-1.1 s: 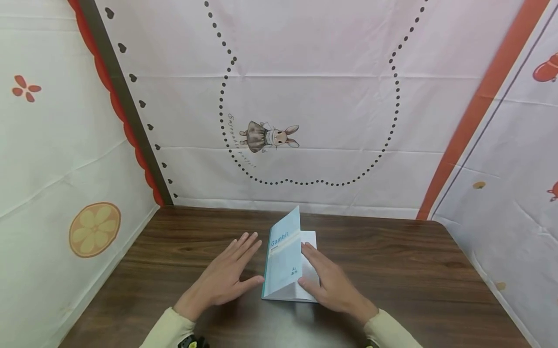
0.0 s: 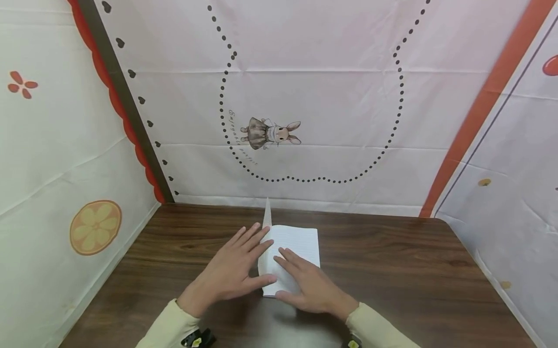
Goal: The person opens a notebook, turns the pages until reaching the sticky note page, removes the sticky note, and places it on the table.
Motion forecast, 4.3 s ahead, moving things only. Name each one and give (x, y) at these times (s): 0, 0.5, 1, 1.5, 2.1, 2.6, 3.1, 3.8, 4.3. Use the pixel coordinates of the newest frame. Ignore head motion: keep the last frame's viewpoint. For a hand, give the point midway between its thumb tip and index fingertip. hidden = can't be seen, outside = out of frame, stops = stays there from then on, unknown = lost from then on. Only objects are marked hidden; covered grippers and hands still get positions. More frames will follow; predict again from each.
light blue lined notebook: (285, 261) (275, 259) (269, 259) stops
left hand: (270, 260) (246, 265) (229, 273) (229, 278) (225, 282) (224, 281) (224, 279) (265, 270) (301, 290)
right hand: (272, 276) (295, 280) (303, 281) stops

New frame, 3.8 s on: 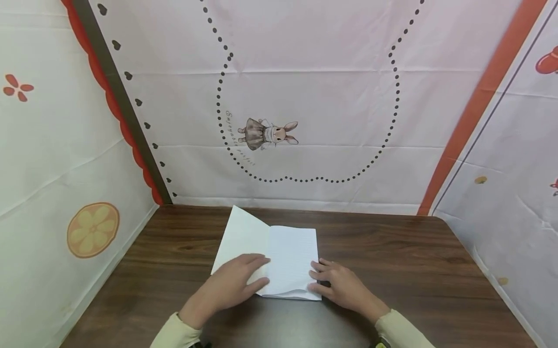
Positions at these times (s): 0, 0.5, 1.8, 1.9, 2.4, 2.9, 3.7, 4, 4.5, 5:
left hand: (264, 270) (300, 289) (289, 264) (281, 262) (241, 261) (221, 271) (217, 268) (230, 275) stops

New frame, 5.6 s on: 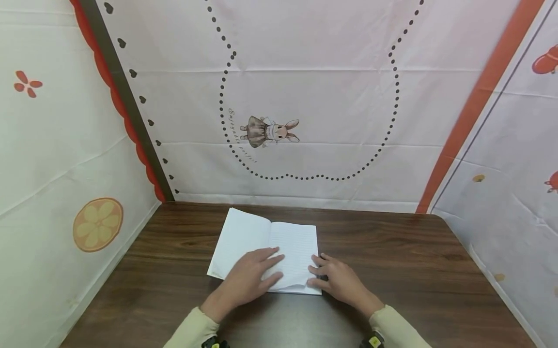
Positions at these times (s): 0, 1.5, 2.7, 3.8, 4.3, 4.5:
left hand: (279, 266) (293, 258) (215, 267) (228, 271) (236, 269) (262, 267)

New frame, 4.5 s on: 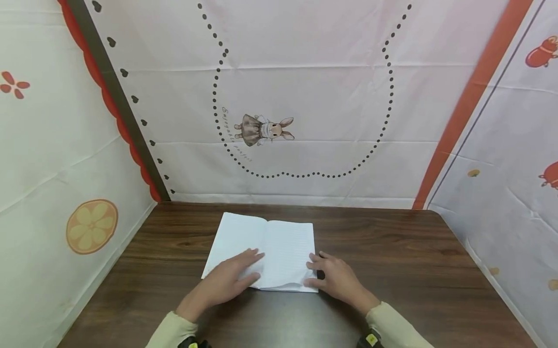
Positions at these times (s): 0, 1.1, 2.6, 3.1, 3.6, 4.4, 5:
left hand: (258, 266) (284, 258) (209, 272) (222, 266) (225, 270) (300, 285) (277, 254)

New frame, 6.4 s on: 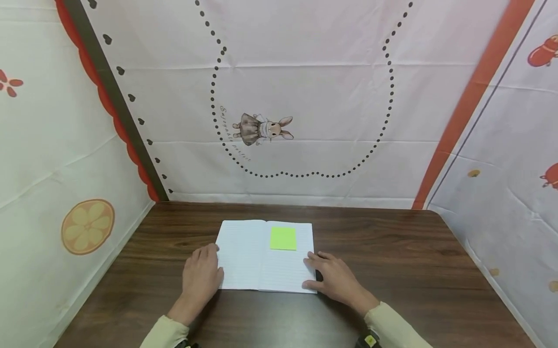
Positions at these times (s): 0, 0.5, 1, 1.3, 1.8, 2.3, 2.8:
left hand: (213, 262) (228, 269) unknown
right hand: (301, 274) (301, 274) (291, 252) (283, 248) (285, 243) (285, 236) (296, 233)

